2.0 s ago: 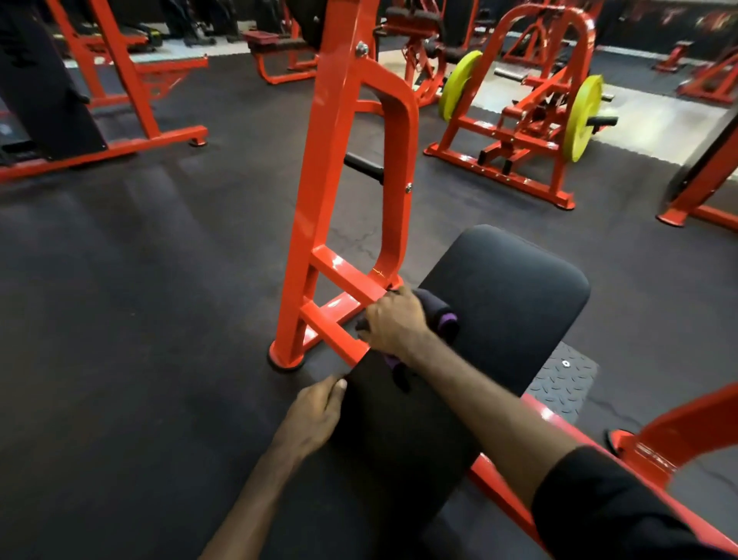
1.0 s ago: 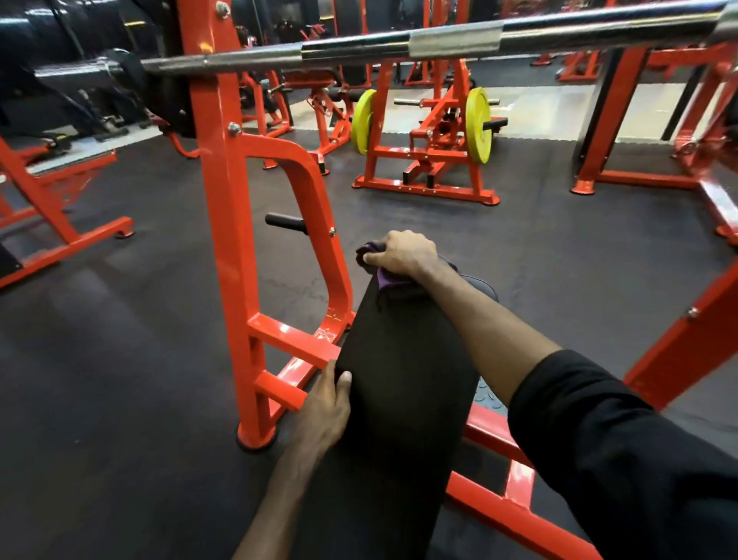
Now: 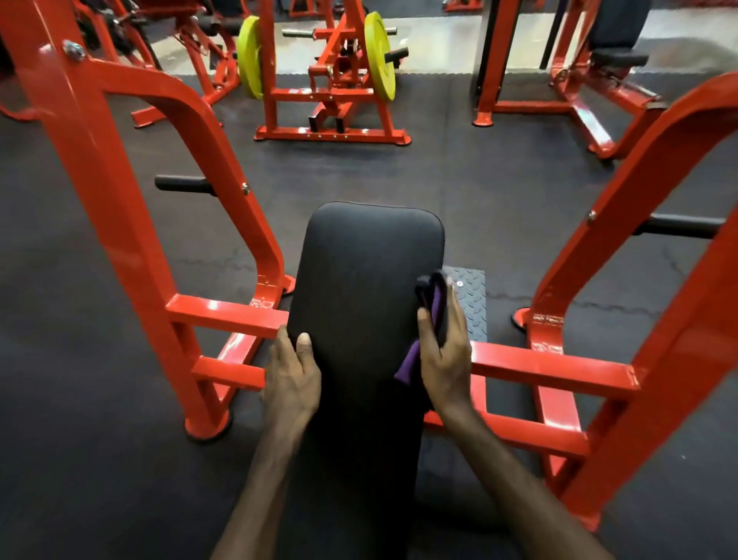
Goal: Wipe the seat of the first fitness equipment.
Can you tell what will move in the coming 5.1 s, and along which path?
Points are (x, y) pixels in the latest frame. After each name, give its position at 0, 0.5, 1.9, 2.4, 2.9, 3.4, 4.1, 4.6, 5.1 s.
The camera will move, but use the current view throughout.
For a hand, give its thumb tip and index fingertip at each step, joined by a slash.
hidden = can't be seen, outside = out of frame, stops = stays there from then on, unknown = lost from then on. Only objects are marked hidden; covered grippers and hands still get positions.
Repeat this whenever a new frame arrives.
dark grey and purple cloth: (426, 323) (411, 381) outside outside outside outside outside outside outside
left hand: (304, 336)/(283, 321) (300, 370)/(278, 352) (279, 517)/(251, 476) (269, 551)/(243, 505) outside/(249, 527) outside/(251, 525) outside outside outside
right hand: (422, 309)/(444, 280) (414, 365)/(440, 332) outside/(424, 519) outside outside outside outside outside outside

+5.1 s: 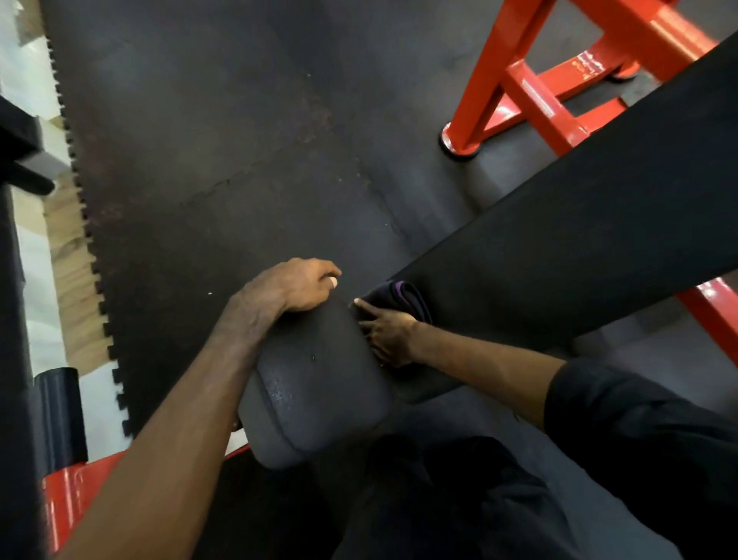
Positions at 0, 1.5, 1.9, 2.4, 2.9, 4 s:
dark grey and purple cloth: (401, 303) (330, 334) (335, 339) (339, 321) (322, 315) (310, 369)
left hand: (332, 279)/(339, 270) (259, 297)/(282, 296) (259, 297)/(281, 295) (257, 294)/(279, 292) (254, 290)/(270, 276) (213, 290)/(260, 280)
right hand: (380, 359)/(381, 351) (321, 315)/(322, 282) (325, 323)/(329, 291) (328, 302)/(332, 282) (292, 316)/(286, 287) (275, 372)/(272, 323)

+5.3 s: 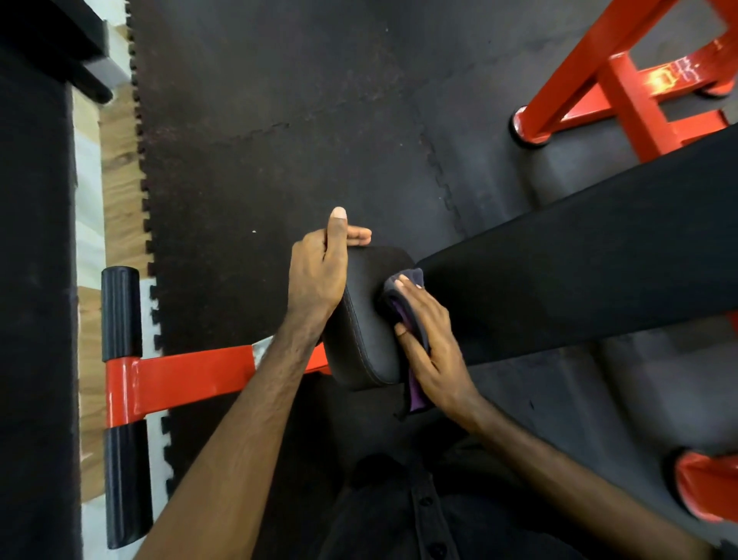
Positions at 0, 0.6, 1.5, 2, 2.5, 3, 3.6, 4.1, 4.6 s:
dark grey and purple cloth: (408, 323) (433, 327) (428, 291) (430, 298) (390, 268) (378, 273) (354, 312) (359, 326) (391, 391)
left hand: (335, 209)/(369, 236) (339, 209)/(370, 235) (339, 210)/(368, 236) (339, 210)/(369, 235) (327, 208)/(340, 196) (310, 211)/(315, 186) (256, 231)/(306, 222) (335, 236)/(365, 244) (378, 258)/(375, 254)
right hand: (401, 325)/(401, 286) (430, 301)/(429, 283) (413, 250)/(404, 259) (416, 258)/(407, 266) (349, 228)/(349, 240) (323, 228)/(324, 242) (342, 360)/(324, 345) (325, 368)/(312, 351) (370, 424)/(356, 399)

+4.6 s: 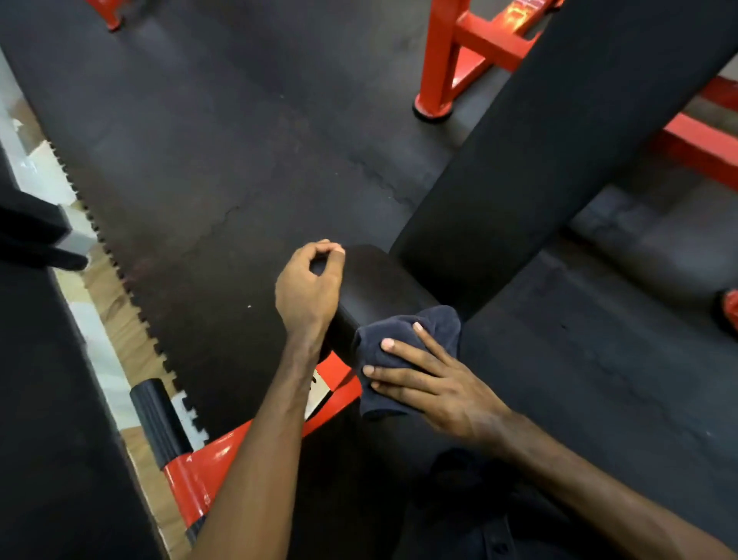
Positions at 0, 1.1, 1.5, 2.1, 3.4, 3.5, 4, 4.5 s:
dark grey and purple cloth: (404, 352) (422, 341) (428, 340) (441, 308) (394, 256) (399, 260) (403, 261) (342, 227)
left hand: (337, 250)/(335, 250) (323, 253)/(341, 253) (322, 251)/(340, 248) (322, 252)/(336, 243) (318, 252)/(334, 240) (318, 252)/(334, 240) (318, 251)/(328, 233) (315, 240)/(304, 216)
right hand: (400, 389)/(377, 373) (440, 325)/(439, 323) (450, 320)/(447, 320) (414, 270)/(414, 276) (376, 241)/(387, 253) (383, 243)/(391, 256) (380, 246)/(389, 255) (331, 240)/(332, 241)

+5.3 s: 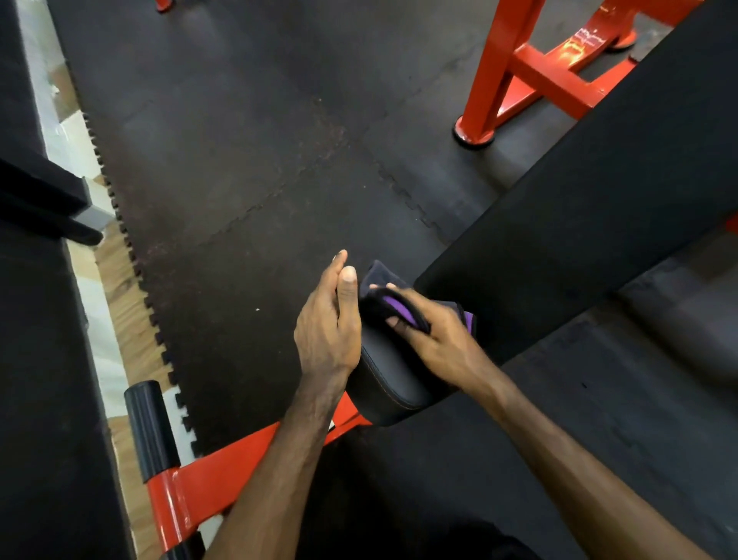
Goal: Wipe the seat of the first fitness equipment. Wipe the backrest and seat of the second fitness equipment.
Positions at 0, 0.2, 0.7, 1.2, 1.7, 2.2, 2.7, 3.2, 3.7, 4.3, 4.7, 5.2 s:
dark grey and purple cloth: (401, 307) (403, 314) (421, 380) hidden hidden hidden hidden hidden hidden hidden hidden hidden
left hand: (343, 270)/(343, 252) (342, 269)/(345, 252) (335, 274)/(344, 274) unknown
right hand: (392, 329)/(385, 293) (389, 315)/(387, 284) (408, 360)/(401, 337) unknown

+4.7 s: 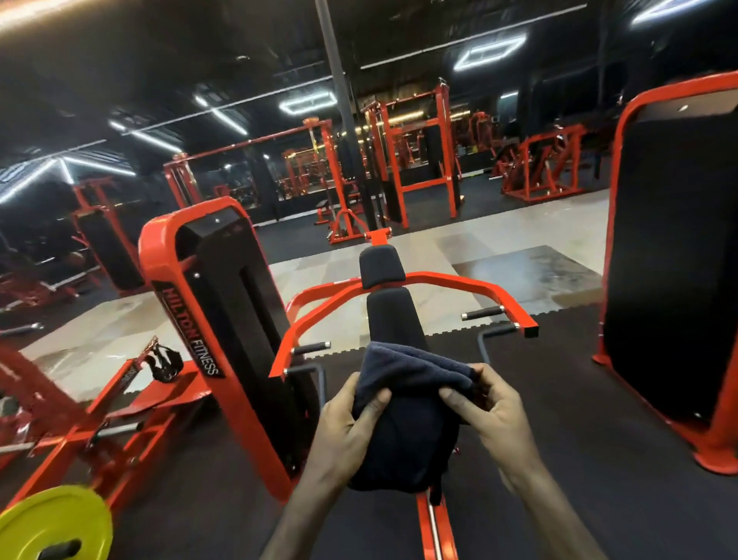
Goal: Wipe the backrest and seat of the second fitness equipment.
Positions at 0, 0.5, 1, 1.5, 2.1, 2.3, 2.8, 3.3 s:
dark grey and purple cloth: (406, 413) (355, 308) (357, 273) (371, 263) (377, 264) (383, 260) (392, 267) (376, 253)
left hand: (386, 392)/(388, 381) (345, 299)/(345, 293) (349, 271)/(349, 269) (371, 243)/(376, 240) stops
right hand: (444, 395)/(450, 381) (377, 298)/(378, 292) (371, 269)/(373, 259) (358, 264)/(374, 255) (366, 265)/(383, 263) (378, 257)/(395, 254) (394, 254)/(414, 263) (374, 247)/(389, 247)

